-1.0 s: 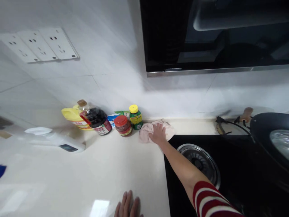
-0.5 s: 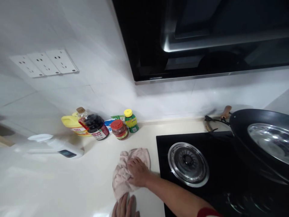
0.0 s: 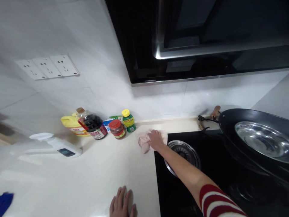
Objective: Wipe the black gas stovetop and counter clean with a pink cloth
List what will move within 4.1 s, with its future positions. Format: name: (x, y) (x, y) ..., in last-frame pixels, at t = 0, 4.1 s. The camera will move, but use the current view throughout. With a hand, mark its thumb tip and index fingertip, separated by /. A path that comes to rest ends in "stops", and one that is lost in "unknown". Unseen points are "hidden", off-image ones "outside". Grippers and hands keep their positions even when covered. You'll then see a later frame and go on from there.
pink cloth: (151, 140) (228, 213)
right hand: (148, 143)/(148, 137) outside/(228, 199)

